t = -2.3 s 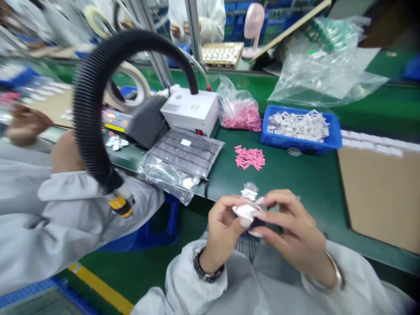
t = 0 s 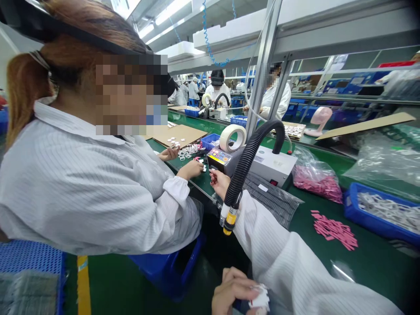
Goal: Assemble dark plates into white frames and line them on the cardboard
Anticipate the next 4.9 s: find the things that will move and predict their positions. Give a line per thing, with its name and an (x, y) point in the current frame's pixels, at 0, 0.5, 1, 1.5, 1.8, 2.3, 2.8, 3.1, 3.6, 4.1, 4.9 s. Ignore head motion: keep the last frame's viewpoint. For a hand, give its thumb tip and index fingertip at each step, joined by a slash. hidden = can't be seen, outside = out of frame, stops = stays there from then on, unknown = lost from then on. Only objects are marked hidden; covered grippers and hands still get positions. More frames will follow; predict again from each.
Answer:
white plastic frame with dark plate: (260, 299) (270, 249) (319, 259) (335, 259) (334, 258) (334, 255) (336, 257) (339, 261) (353, 265) (365, 267) outside
left hand: outside/(261, 300) (265, 244)/(270, 248) (305, 255)/(323, 259) (315, 256)/(342, 261) (316, 253)/(335, 256) (318, 252)/(337, 253) (319, 255)/(348, 258) (322, 255)/(348, 259) (335, 260)/(356, 262) (354, 262)/(369, 266) outside

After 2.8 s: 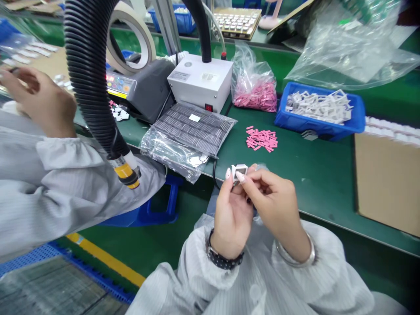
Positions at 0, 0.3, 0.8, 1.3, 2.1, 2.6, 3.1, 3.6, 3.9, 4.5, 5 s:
white plastic frame with dark plate: (240, 172) (240, 175) (252, 173) (264, 171) outside outside (413, 184) (408, 190) (393, 183) (370, 179) outside
left hand: (230, 174)/(248, 170) (229, 175)/(246, 172) (241, 174)/(253, 171) (254, 170)/(265, 169) (410, 193)/(408, 180) (385, 190)/outside (390, 191)/(391, 179) (386, 201)/(394, 186) (366, 196)/(384, 175) (354, 187)/(359, 175) (334, 196)/(352, 156)
right hand: (241, 179)/(242, 190) (239, 179)/(248, 189) (247, 171)/(243, 167) (255, 174)/(253, 165) outside/(410, 167) (415, 178)/(388, 175) (418, 181)/(398, 176) (408, 186)/(387, 181) (398, 179)/(378, 172) (374, 174)/(360, 170) outside/(414, 164)

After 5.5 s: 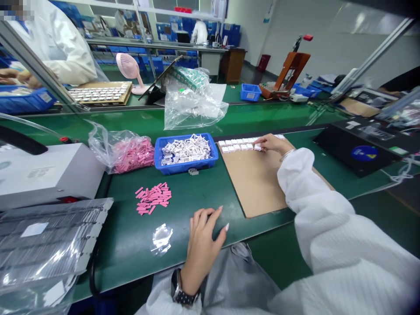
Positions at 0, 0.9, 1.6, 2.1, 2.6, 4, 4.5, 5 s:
dark glossy square plate: hidden hidden hidden hidden hidden (217, 170) (193, 236) (162, 277)
left hand: (221, 225)/(223, 209) (223, 228)/(224, 215) (210, 226)/(217, 218) (210, 227)/(217, 219) (209, 228)/(217, 220) (209, 228)/(217, 220) (195, 245)/(189, 218) (143, 284)/(174, 268)

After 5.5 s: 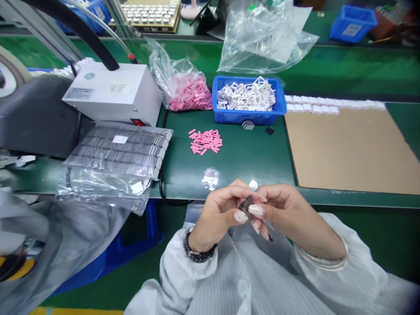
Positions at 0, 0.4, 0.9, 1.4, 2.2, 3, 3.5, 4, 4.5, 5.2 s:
left hand: (248, 217)/(258, 203) (261, 220)/(256, 202) (257, 216)/(255, 206) (257, 209)/(255, 206) (252, 214)/(248, 180) (253, 216)/(247, 201) (256, 215)/(247, 210) (250, 203)/(247, 188) (236, 204)/(248, 210) (233, 208)/(234, 200)
right hand: (246, 211)/(256, 220) (253, 206)/(269, 200) (251, 212)/(250, 213) (246, 208)/(244, 204) (246, 193)/(247, 201) (248, 200)/(244, 197) (242, 206)/(239, 210) (238, 196)/(238, 197) (246, 200)/(239, 203) (242, 211)/(246, 219)

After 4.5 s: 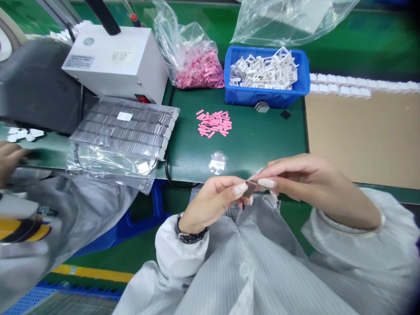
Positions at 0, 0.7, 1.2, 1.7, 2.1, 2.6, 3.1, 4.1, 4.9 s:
dark glossy square plate: (251, 186) (248, 190) (245, 194) (242, 197) (240, 198) (241, 202) (242, 205) (241, 197) (240, 197)
left hand: (247, 186)/(258, 194) (242, 190)/(244, 182) (246, 204)/(247, 181) (245, 205)/(245, 183) (244, 206)/(245, 185) (242, 212)/(247, 196) (241, 216)/(248, 199) (242, 207)/(250, 189) (240, 202)/(251, 194)
right hand: (257, 182)/(249, 185) (253, 193)/(256, 202) (255, 197)/(262, 211) (251, 196)/(257, 211) (250, 198)/(257, 213) (253, 205)/(257, 215) (254, 209)/(256, 216) (249, 205)/(258, 214) (244, 209)/(251, 209)

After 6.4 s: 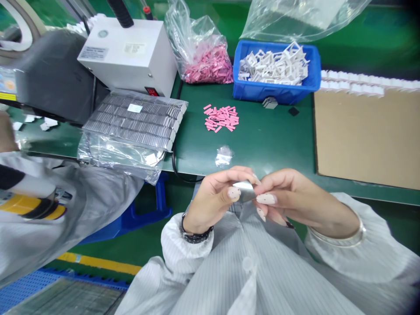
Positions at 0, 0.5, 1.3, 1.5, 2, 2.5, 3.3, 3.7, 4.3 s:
dark glossy square plate: (244, 191) (244, 191) (246, 189) (245, 189) (245, 188) (245, 189) (248, 186) (244, 188) (229, 187)
clear protective film piece: hidden hidden hidden hidden hidden hidden (254, 176) (249, 178) (226, 161)
left hand: (240, 191)/(254, 188) (241, 191)/(254, 187) (243, 190)/(256, 184) (242, 190)/(255, 184) (244, 189)/(254, 183) (246, 191)/(256, 185) (248, 190)/(253, 180) (243, 185)/(251, 182) (223, 187)/(239, 182)
right hand: (258, 200)/(257, 202) (257, 199)/(256, 201) (255, 196)/(266, 209) (255, 196)/(265, 211) (252, 194)/(264, 209) (253, 197)/(266, 210) (252, 191)/(256, 179) (249, 181)/(255, 185) (229, 162)/(229, 163)

